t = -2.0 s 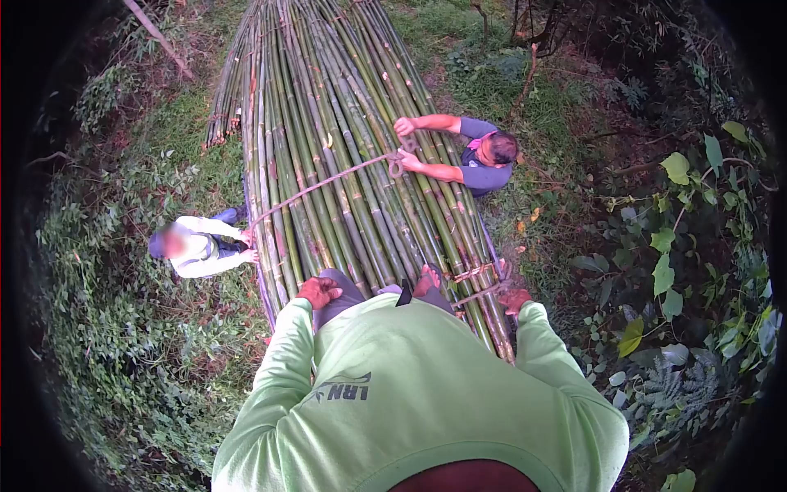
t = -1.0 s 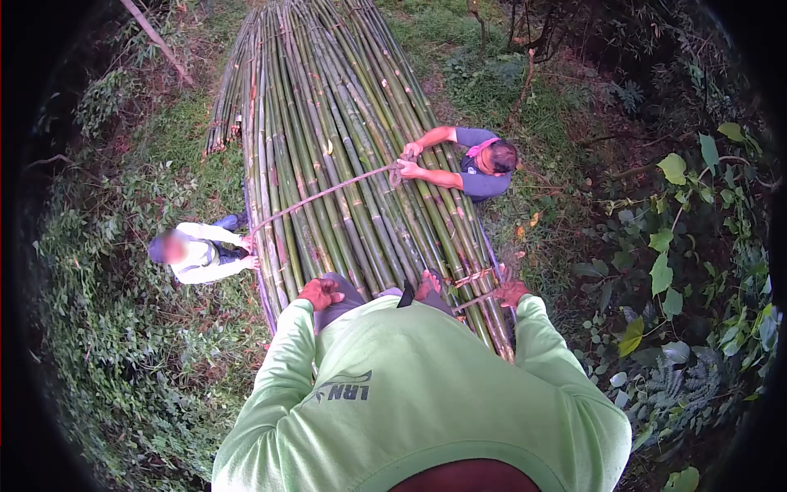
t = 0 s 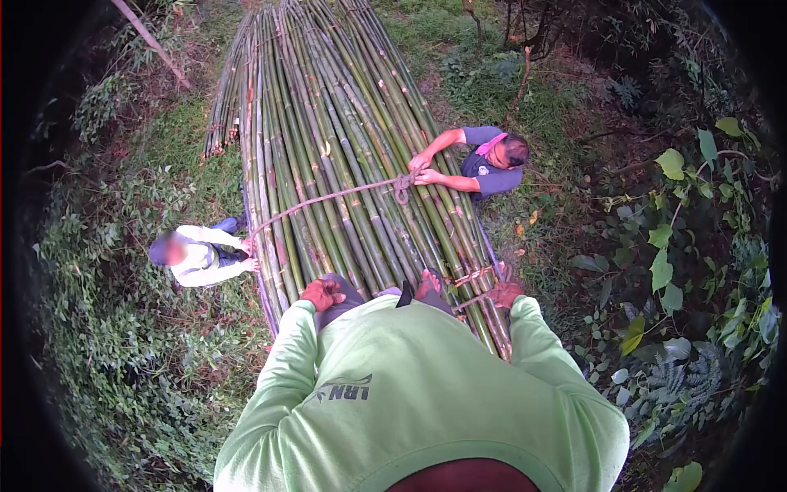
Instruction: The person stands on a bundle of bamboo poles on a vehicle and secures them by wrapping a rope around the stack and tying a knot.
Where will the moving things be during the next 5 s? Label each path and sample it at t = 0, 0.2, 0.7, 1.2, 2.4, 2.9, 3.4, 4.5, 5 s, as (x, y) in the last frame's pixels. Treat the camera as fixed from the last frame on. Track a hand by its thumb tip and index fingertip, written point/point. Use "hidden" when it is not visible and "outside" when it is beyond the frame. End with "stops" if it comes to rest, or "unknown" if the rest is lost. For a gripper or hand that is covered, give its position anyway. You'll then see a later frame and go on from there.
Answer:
left hand: (343, 298)/(336, 286) (343, 297)/(337, 286) (342, 294)/(339, 286) (345, 294)/(340, 286) (348, 292)/(344, 284) (353, 293)/(348, 285) (354, 293)/(349, 284) (359, 292)/(356, 280) (364, 288)/(361, 276)
right hand: (490, 300)/(487, 290) (489, 306)/(487, 293) (495, 308)/(492, 293) (502, 316)/(502, 304) (504, 322)/(503, 311) (503, 321)/(501, 310) (501, 318)/(499, 306) (495, 326)/(492, 314) (496, 325)/(491, 314)

